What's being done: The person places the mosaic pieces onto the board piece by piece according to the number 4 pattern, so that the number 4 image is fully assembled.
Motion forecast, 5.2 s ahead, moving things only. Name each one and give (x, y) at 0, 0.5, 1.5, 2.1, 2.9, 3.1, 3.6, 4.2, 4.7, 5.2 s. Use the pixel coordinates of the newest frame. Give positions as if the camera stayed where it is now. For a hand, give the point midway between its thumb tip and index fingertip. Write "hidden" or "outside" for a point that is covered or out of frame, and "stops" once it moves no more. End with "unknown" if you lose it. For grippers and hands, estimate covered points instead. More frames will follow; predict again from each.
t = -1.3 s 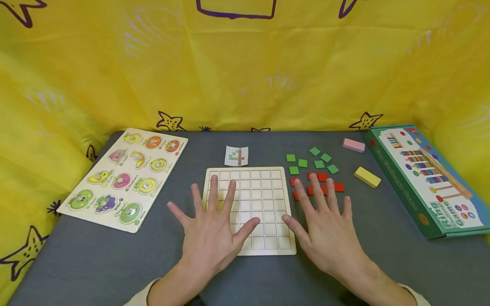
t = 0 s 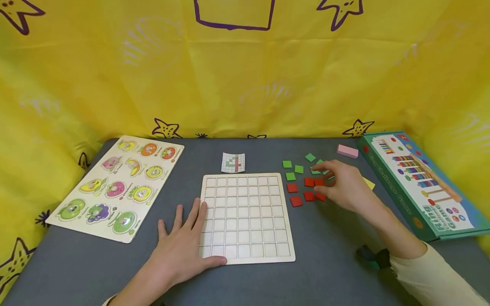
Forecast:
green square mosaic tile: (328, 175) (328, 175) (328, 175) (325, 172) (303, 174) (294, 174) (273, 176) (260, 177) (253, 180) (252, 180)
right hand: (312, 180) (325, 175) (326, 177) (325, 174) (303, 175) (294, 175) (271, 178) (258, 179) (251, 181) (249, 183)

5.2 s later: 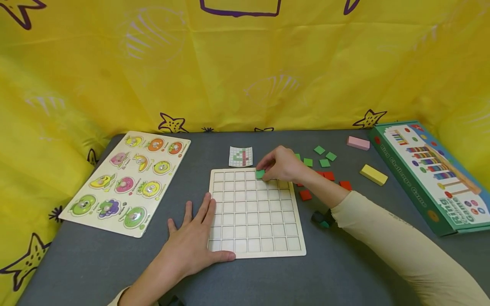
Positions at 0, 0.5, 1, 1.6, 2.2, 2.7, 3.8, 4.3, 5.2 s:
right hand: (257, 177) (257, 177) (257, 177) (263, 170) (283, 160) (308, 155) (324, 165) (323, 165) (319, 163)

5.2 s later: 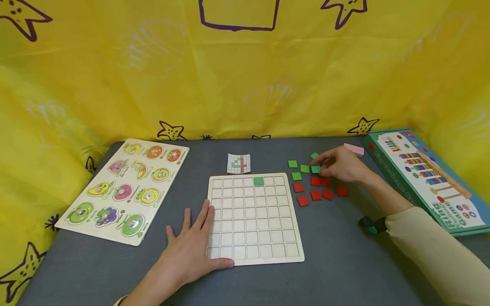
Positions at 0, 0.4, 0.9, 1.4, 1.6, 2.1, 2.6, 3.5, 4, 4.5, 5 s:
green square mosaic tile: (315, 169) (310, 170) (299, 172) (284, 177) (276, 179) (259, 183) (253, 188) (249, 190) stops
right hand: (315, 170) (309, 171) (298, 173) (282, 178) (275, 181) (258, 187) (252, 191) (246, 193) (246, 193) (249, 189) (263, 177)

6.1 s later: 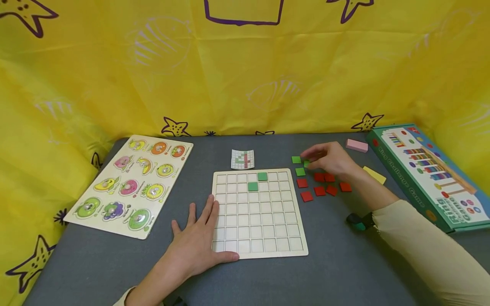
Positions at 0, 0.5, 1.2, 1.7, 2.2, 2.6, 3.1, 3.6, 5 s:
light green square mosaic tile: (307, 164) (307, 164) (308, 164) (309, 163) (307, 163) (303, 165) (291, 169) (279, 176) (249, 192)
right hand: (303, 162) (306, 164) (306, 165) (306, 164) (305, 165) (301, 166) (290, 170) (278, 177) (246, 196)

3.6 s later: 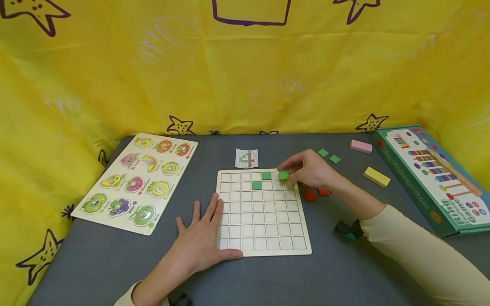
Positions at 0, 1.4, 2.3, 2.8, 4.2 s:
light green square mosaic tile: (283, 175) (253, 191) (247, 195) stops
right hand: (282, 176) (250, 195) (245, 198) (245, 198) (287, 170)

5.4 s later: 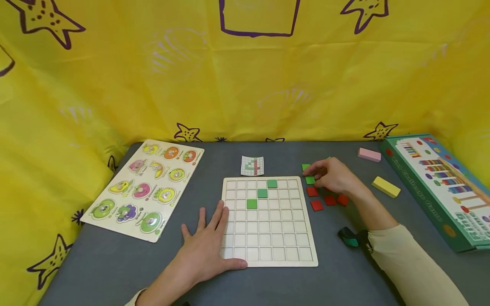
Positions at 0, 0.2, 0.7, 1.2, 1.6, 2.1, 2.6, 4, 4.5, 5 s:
light green square mosaic tile: (310, 180) (310, 180) (309, 180) (310, 178) (310, 178) (297, 181) (277, 188) (245, 210) (241, 213) (241, 215)
right hand: (308, 181) (308, 181) (306, 182) (308, 180) (309, 178) (295, 182) (276, 190) (242, 214) (239, 217) (239, 218)

